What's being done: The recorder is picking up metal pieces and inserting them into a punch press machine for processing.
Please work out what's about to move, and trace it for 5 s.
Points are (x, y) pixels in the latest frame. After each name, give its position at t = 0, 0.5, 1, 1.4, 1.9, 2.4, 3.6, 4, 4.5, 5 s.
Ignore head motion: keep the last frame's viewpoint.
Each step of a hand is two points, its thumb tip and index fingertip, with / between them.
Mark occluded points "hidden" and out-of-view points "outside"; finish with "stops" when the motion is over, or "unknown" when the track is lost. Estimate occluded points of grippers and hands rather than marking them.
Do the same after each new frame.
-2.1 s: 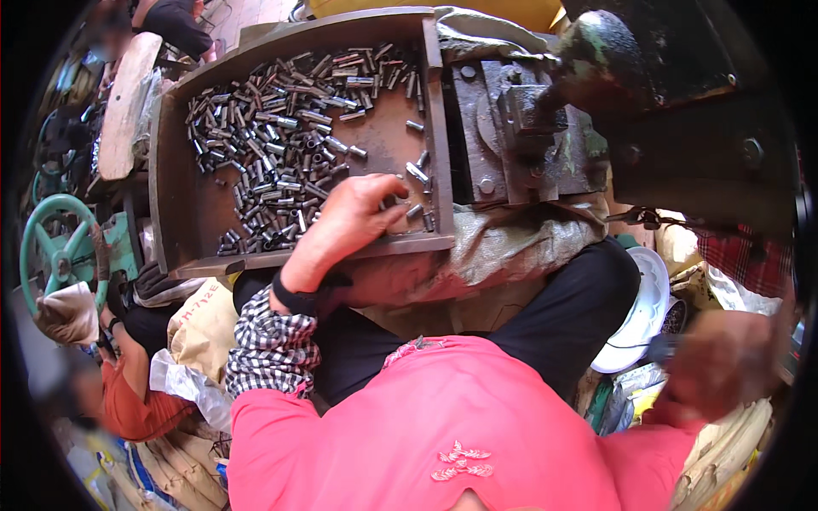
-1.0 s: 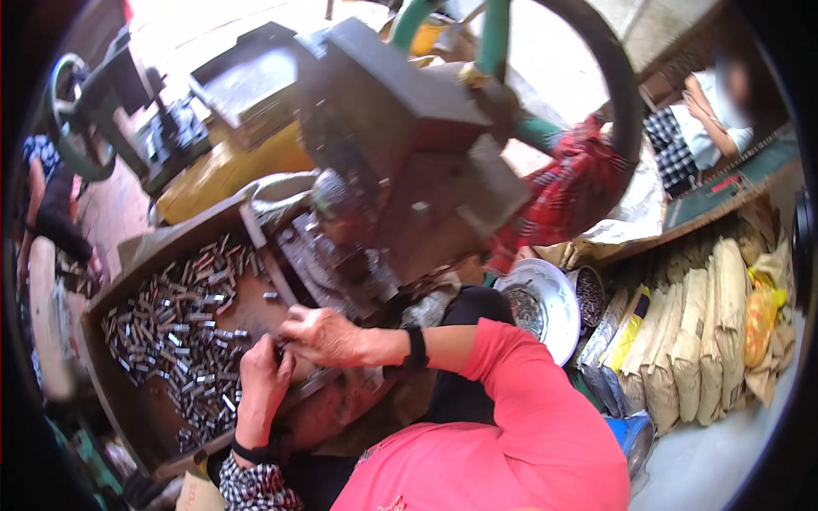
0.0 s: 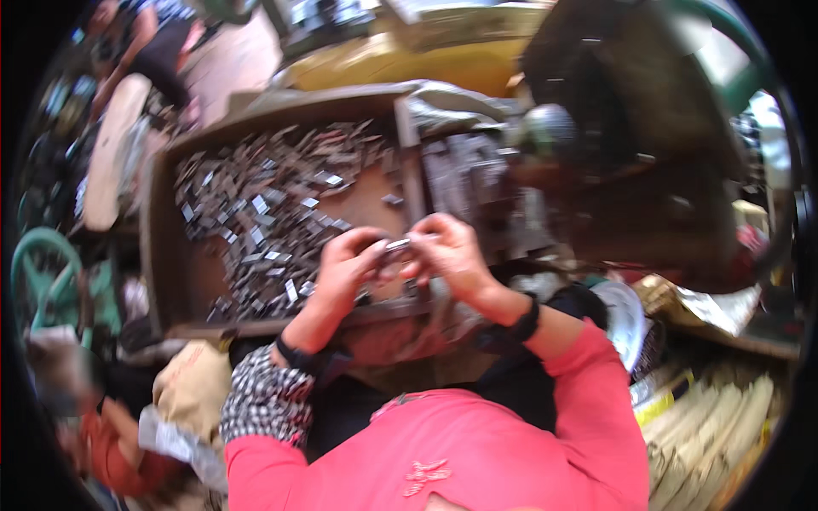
small steel tube: (397, 245) (390, 250) (395, 258) (382, 293) (320, 247) hidden hidden (355, 239) (348, 246) (348, 248)
left hand: (383, 244)/(387, 242) (375, 248)/(381, 249) (386, 260)/(387, 255) (385, 301)/(387, 276) (332, 259)/(332, 245) (358, 300)/(348, 288) (326, 252)/(333, 246) (361, 246)/(368, 242) (359, 249)/(365, 246) (363, 252)/(368, 245)
right hand: (413, 235)/(411, 236) (407, 240)/(408, 244) (408, 247)/(407, 247) (389, 283)/(394, 279) (379, 168)/(377, 162) (373, 265)/(377, 255) (375, 261)/(380, 250) (407, 240)/(405, 235) (397, 269)/(388, 250) (402, 233)/(402, 229)

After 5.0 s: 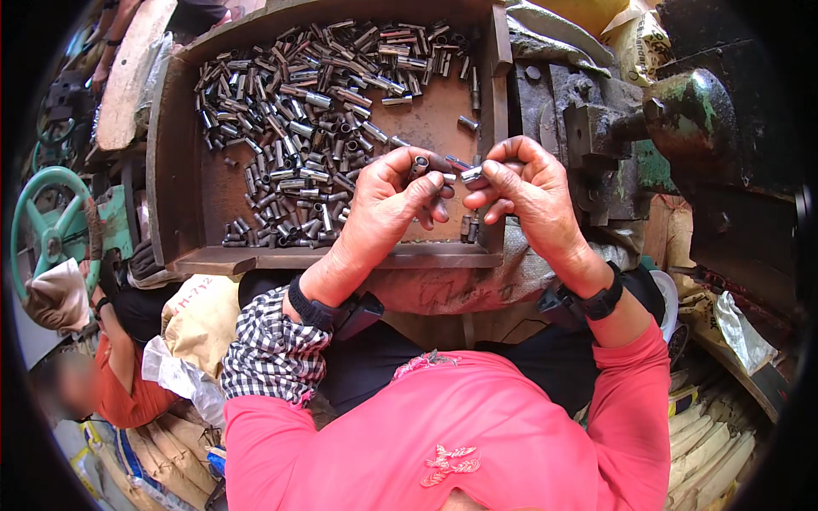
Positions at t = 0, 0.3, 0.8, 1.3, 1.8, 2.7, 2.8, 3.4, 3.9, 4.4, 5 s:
small steel tube: (419, 166) (421, 170) (389, 158) (358, 148) (377, 154) (408, 167) (408, 171) (407, 162) (407, 171) (403, 169) (418, 184)
small steel tube: (473, 174) (463, 176) (465, 204) (371, 146) (390, 154) (421, 168) (421, 172) (423, 162) (422, 167) (419, 165) (436, 180)
small steel tube: hidden hidden hidden hidden hidden (447, 186) (447, 190) (458, 179) (462, 181) (459, 179) (463, 193)
left hand: (439, 175)/(445, 167) (443, 179)/(446, 169) (460, 220)/(477, 176) (371, 157)/(381, 143) (389, 159)/(395, 157) (431, 180)/(434, 167) (432, 182)/(435, 168) (435, 170)/(444, 170) (437, 176)/(441, 170) (436, 173)/(440, 167) (451, 195)/(453, 190)
right hand: (493, 161)/(490, 157) (491, 167)/(484, 172) (483, 191)/(481, 191) (469, 164)/(468, 159) (460, 202)/(472, 188) (461, 199)/(450, 187) (463, 199)/(451, 188) (479, 181)/(471, 179) (483, 178)/(482, 179) (483, 178)/(484, 175) (480, 192)/(483, 186)

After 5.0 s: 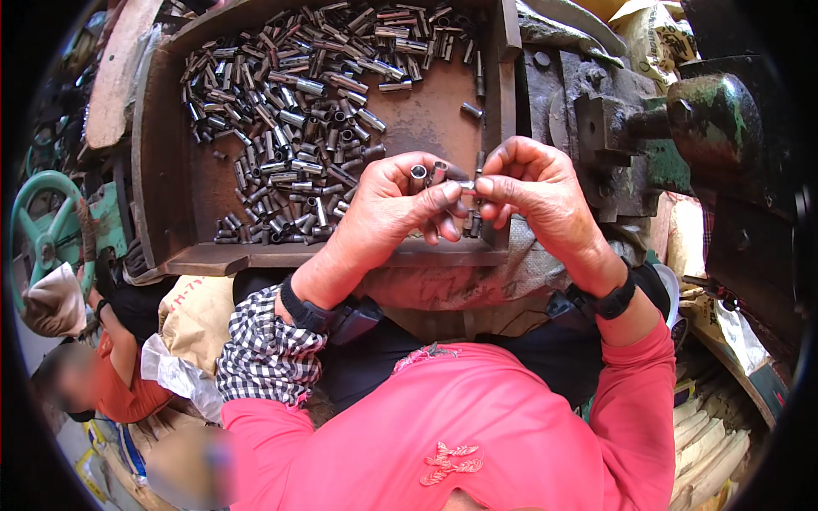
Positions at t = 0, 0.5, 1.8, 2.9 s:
small steel tube: (467, 187) (456, 181) (562, 103) (559, 125)
left hand: (454, 188)/(456, 183) (444, 179)/(448, 171) (548, 102)/(542, 102) (545, 129)/(538, 117)

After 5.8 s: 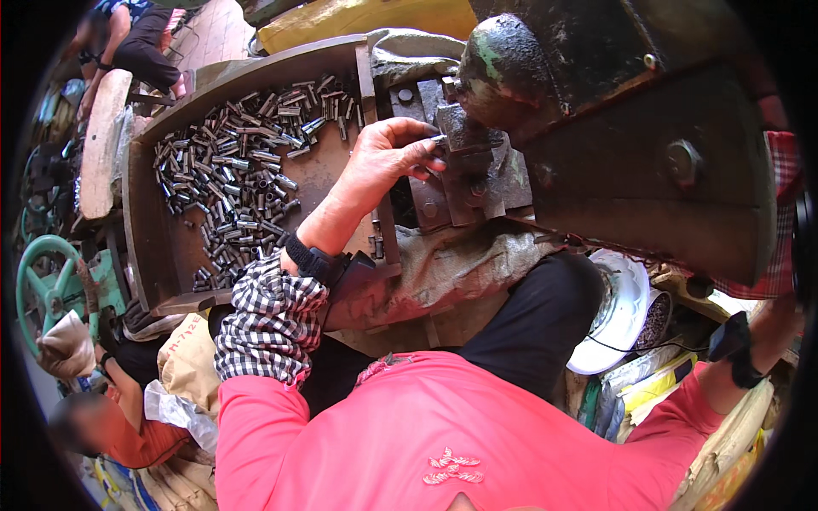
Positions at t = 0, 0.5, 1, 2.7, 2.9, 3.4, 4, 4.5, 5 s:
small steel tube: hidden hidden hidden hidden (381, 203) (364, 197) (364, 193) (368, 189) (366, 200)
green press handwheel with red plaid cloth: (777, 211) (736, 207) (739, 255) hidden hidden hidden hidden hidden hidden
left hand: (483, 135)/(482, 129) (447, 139)/(441, 133) (264, 216)/(254, 196) (329, 218)/(332, 213) (330, 215)/(333, 211) (328, 199)/(340, 189) (335, 193)/(350, 183) (336, 190)/(347, 181) (344, 206)/(349, 192)
right hand: (734, 328)/(737, 317) (729, 264)/(729, 240) (709, 325)/(731, 295) (381, 192)/(373, 180) (385, 190)/(380, 182) (381, 186)/(379, 185) (386, 181)/(382, 186) (389, 176)/(388, 178) (388, 185)/(386, 190)

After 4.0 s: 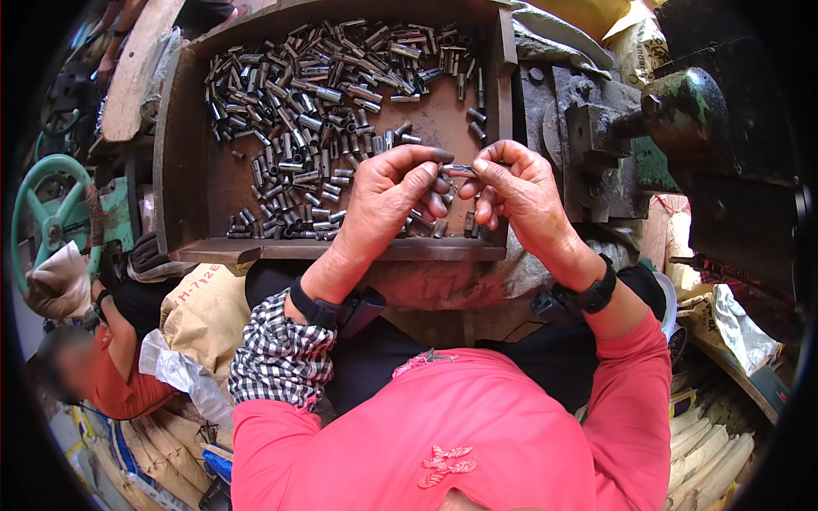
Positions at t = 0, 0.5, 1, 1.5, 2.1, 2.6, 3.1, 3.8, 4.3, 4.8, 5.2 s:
small steel tube: (459, 170) (464, 166) (461, 177) (432, 208) (405, 203) (388, 199) (401, 170) (402, 166) (392, 158) (400, 163) (413, 176)
small steel tube: hidden hidden hidden hidden hidden (445, 198) (444, 194) (440, 182) (455, 169) (445, 175) (446, 179)
left hand: (430, 165)/(445, 158) (432, 162)/(442, 156) (438, 179)/(444, 166) (445, 214)/(448, 191) (391, 213)/(384, 196) (400, 208)/(394, 197) (413, 188)/(417, 185) (418, 173)/(427, 169) (413, 162)/(422, 159) (421, 168)/(426, 165) (435, 188)/(434, 163)
right hand: (483, 161)/(477, 167) (487, 157)/(484, 159) (485, 166)/(482, 170) (451, 198)/(459, 200) (437, 210)/(438, 201) (452, 207)/(454, 191) (460, 188)/(460, 181) (464, 176)/(462, 178) (468, 172)/(467, 173) (470, 167)/(464, 189) (466, 173)/(466, 194)

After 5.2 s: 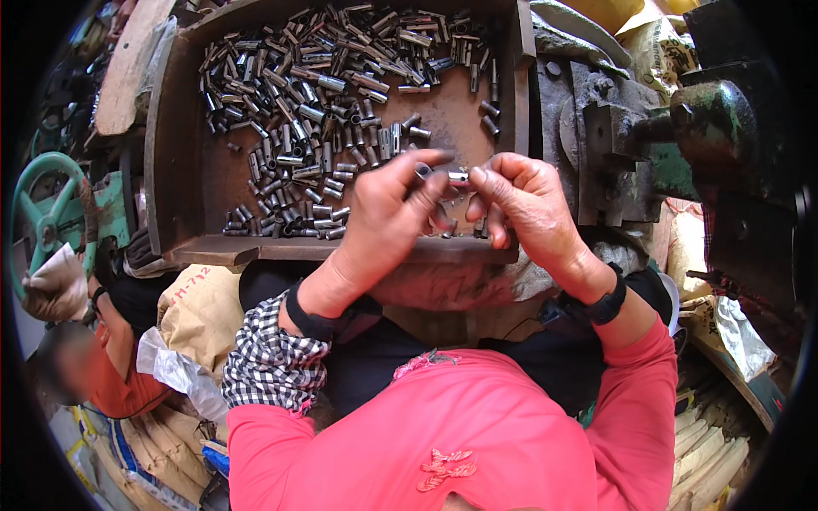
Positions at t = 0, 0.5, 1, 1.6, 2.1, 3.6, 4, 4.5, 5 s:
small steel tube: (422, 172) (427, 194) hidden hidden hidden hidden hidden (414, 156) (416, 158)
small steel tube: (458, 178) (454, 209) (419, 177) hidden hidden hidden hidden (432, 151) (434, 152)
small steel tube: hidden hidden hidden hidden (470, 168) (458, 173) (456, 180) (468, 168) (465, 169)
left hand: (446, 186)/(445, 160) (452, 220)/(465, 174) (425, 188)/(432, 160) (403, 177)/(407, 158) (408, 176)/(400, 163) (429, 153)/(438, 162) (433, 158)/(439, 161) (444, 162)/(449, 154) (451, 165)/(451, 159)
right hand: (480, 171)/(479, 193) (470, 197)/(468, 220) (443, 149)/(452, 163) (438, 124)/(439, 111) (471, 182)/(475, 178) (480, 178)/(487, 168) (478, 190)/(487, 181) (492, 161)/(491, 165) (489, 161)/(487, 165)

